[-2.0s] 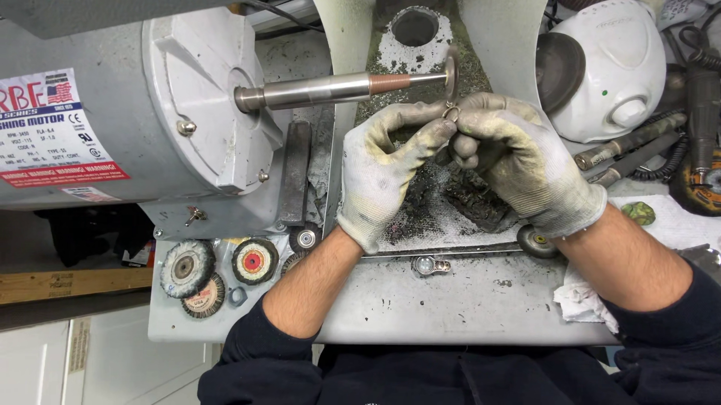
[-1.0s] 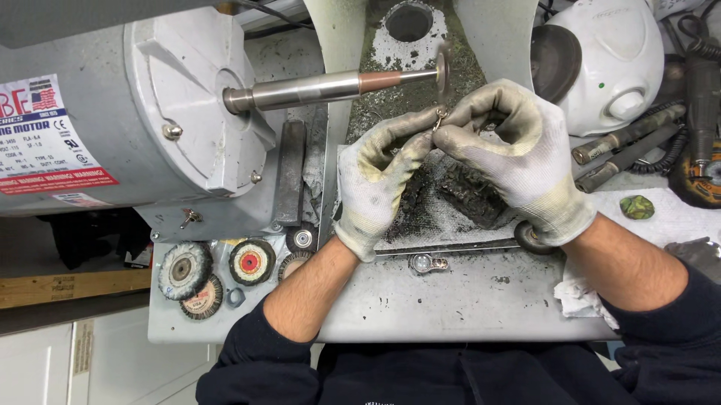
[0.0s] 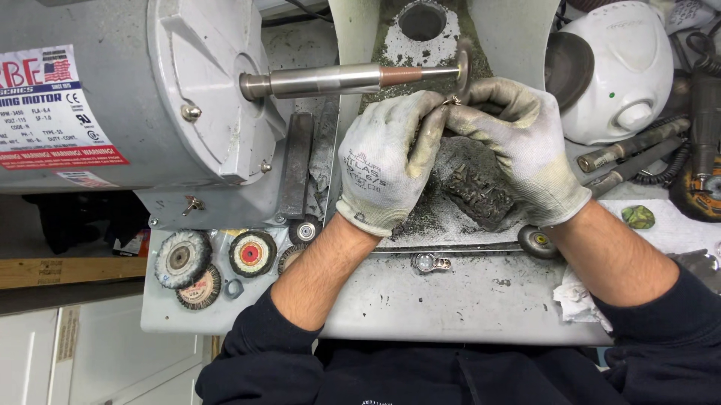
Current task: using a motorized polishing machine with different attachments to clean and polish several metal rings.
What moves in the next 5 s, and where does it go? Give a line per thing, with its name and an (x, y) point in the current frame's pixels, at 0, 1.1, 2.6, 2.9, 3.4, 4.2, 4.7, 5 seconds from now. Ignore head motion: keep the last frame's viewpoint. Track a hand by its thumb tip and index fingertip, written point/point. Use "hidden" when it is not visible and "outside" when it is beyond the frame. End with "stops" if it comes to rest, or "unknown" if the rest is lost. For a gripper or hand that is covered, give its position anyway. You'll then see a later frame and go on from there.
metal ring with prong setting: (449, 101) (448, 94) (454, 122) (455, 122) (459, 110) stops
left hand: (440, 112)/(437, 100) (440, 102)/(439, 97) (453, 137)/(444, 107) (455, 134)/(447, 115) (458, 121)/(449, 102) (459, 114)/(448, 97) (462, 122)/(452, 101) (460, 115)/(447, 97)
right hand: (449, 112)/(457, 107) (451, 103)/(457, 102) (460, 123)/(463, 125) (462, 120)/(456, 119) (465, 112)/(458, 118) (463, 122)/(444, 134) (471, 108)/(464, 119) (465, 114)/(459, 123)

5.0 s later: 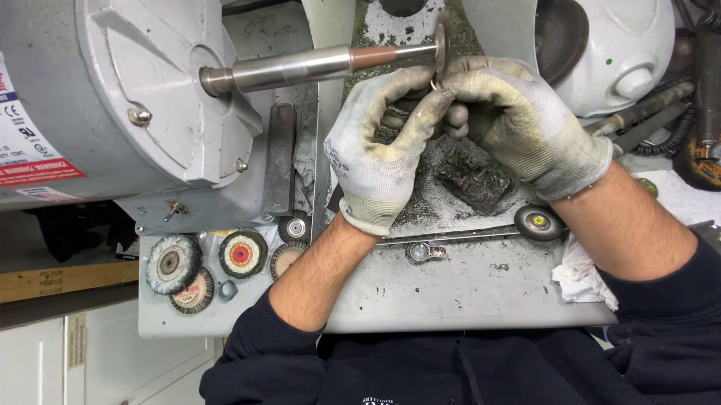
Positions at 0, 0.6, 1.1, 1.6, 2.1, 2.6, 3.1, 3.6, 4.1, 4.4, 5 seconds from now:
metal ring with prong setting: (436, 84) (443, 122) (443, 94) (443, 85) (446, 85) (440, 103) (437, 105) (441, 112) (442, 85) (446, 75) (445, 72)
left hand: (439, 94)/(423, 76) (440, 141)/(423, 116) (444, 111)/(430, 93) (443, 96)/(432, 86) (443, 95)/(433, 85) (439, 121)/(429, 100) (438, 123)/(431, 96) (429, 125)/(434, 104) (428, 92)/(427, 83) (436, 83)/(432, 74) (437, 82)/(430, 76)
right hand: (447, 93)/(441, 103) (454, 118)/(451, 119) (457, 84)/(454, 100) (456, 78)/(456, 93) (456, 79)/(439, 89) (448, 106)/(451, 105) (440, 104)/(458, 83) (449, 115)/(458, 89) (444, 90)/(463, 74) (453, 78)/(464, 65) (452, 72)/(465, 61)

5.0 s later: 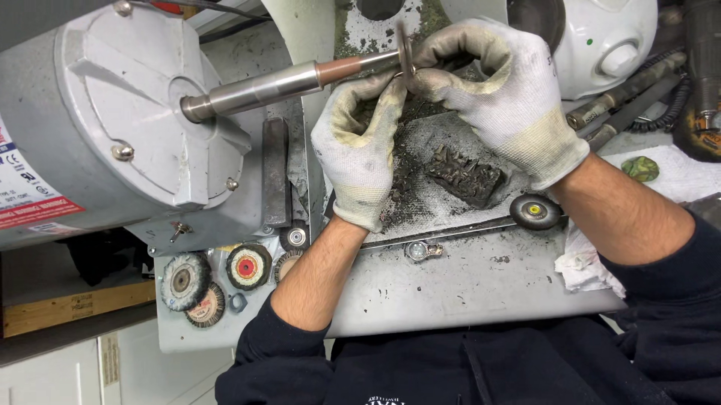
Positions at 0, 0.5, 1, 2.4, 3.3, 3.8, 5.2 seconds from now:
metal ring with prong setting: (404, 74) (403, 71) (404, 72) (428, 110) (409, 77) (411, 73) (449, 124)
left hand: (398, 84)/(391, 79) (395, 82)/(391, 72) (396, 81)/(391, 72) (412, 121)/(405, 105) (404, 87)/(398, 90) (402, 86)/(395, 90) (434, 131)/(424, 116)
right hand: (410, 73)/(423, 60) (411, 75)/(421, 60) (414, 76)/(424, 61) (436, 114)/(438, 93) (419, 76)/(426, 61) (418, 72)/(429, 61) (459, 123)/(456, 105)

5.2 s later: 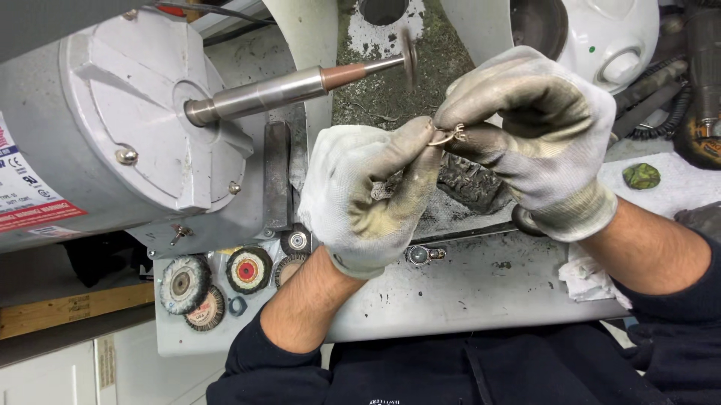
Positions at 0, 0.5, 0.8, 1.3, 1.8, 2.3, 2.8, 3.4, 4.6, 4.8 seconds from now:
metal ring with prong setting: (447, 137) (440, 138) (418, 125) (407, 112) (403, 92) (402, 87) (402, 82) (405, 82) (414, 114) (413, 115)
left hand: (432, 145)/(422, 130) (427, 154)/(431, 159) (420, 134)/(405, 148) (395, 109)/(394, 127) (388, 95)/(403, 100) (384, 87)/(403, 91) (385, 82)/(403, 86) (387, 79)/(407, 91) (400, 116)/(406, 122) (397, 116)/(406, 122)
right hand: (457, 136)/(454, 117) (450, 136)/(451, 118) (437, 126)/(440, 98) (420, 111)/(423, 93) (421, 87)/(427, 78) (423, 79)/(426, 71) (425, 74)/(427, 71) (422, 76)/(429, 74) (436, 114)/(434, 94) (430, 113)/(430, 96)

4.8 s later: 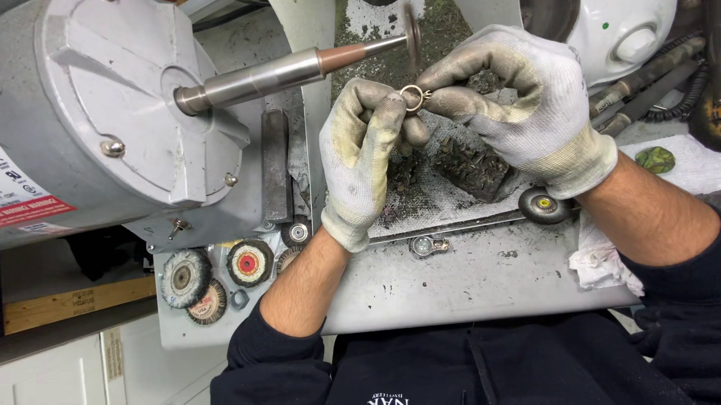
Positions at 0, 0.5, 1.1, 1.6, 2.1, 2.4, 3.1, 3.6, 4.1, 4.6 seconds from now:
metal ring with prong setting: (412, 98) (409, 106) (414, 108) (409, 100) (413, 75) (413, 66) (410, 63) stops
left hand: (395, 99)/(406, 106) (407, 118)/(382, 84) (410, 119)/(395, 99) (396, 103)/(395, 98) (406, 83)/(399, 73) (407, 78)/(398, 66) (404, 72)/(398, 71) (404, 72)/(395, 69) stops
right hand: (430, 96)/(430, 78) (427, 99)/(425, 87) (432, 98)/(426, 83) (424, 105)/(422, 85) (431, 72)/(439, 57) (432, 65)/(439, 50) (428, 61)/(431, 46) (427, 56)/(431, 43) stops

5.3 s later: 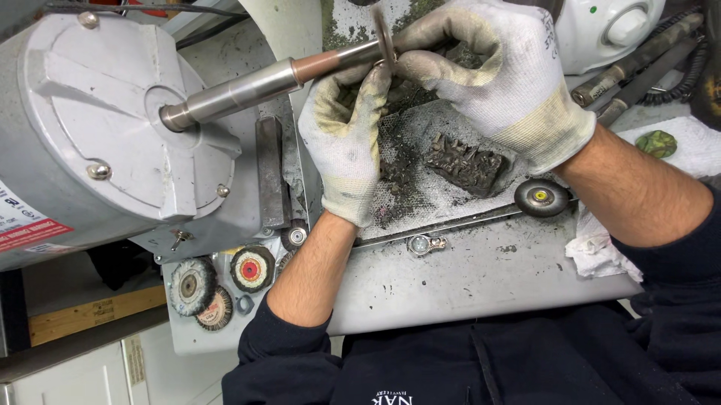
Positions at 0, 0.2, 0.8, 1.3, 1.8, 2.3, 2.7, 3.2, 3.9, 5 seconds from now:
metal ring with prong setting: (383, 62) (384, 61) (405, 87) (401, 94) (397, 83) (387, 71) (385, 71) (388, 68) (385, 71) (387, 76)
left hand: (380, 71)/(373, 68) (382, 71)/(376, 68) (397, 98)/(391, 85) (404, 100)/(394, 111) (393, 84)/(393, 100) (370, 74)/(391, 69) (368, 73)/(388, 73) (373, 68)/(398, 67) (371, 68)/(391, 68) (371, 79)/(380, 84)
right hand: (401, 55)/(404, 44) (402, 57)/(404, 45) (418, 84)/(419, 62) (418, 79)/(416, 61) (409, 76)/(414, 61) (406, 58)/(415, 50) (408, 60)/(414, 54) (414, 54)/(410, 54) (405, 59)/(414, 57) (405, 68)/(416, 63)

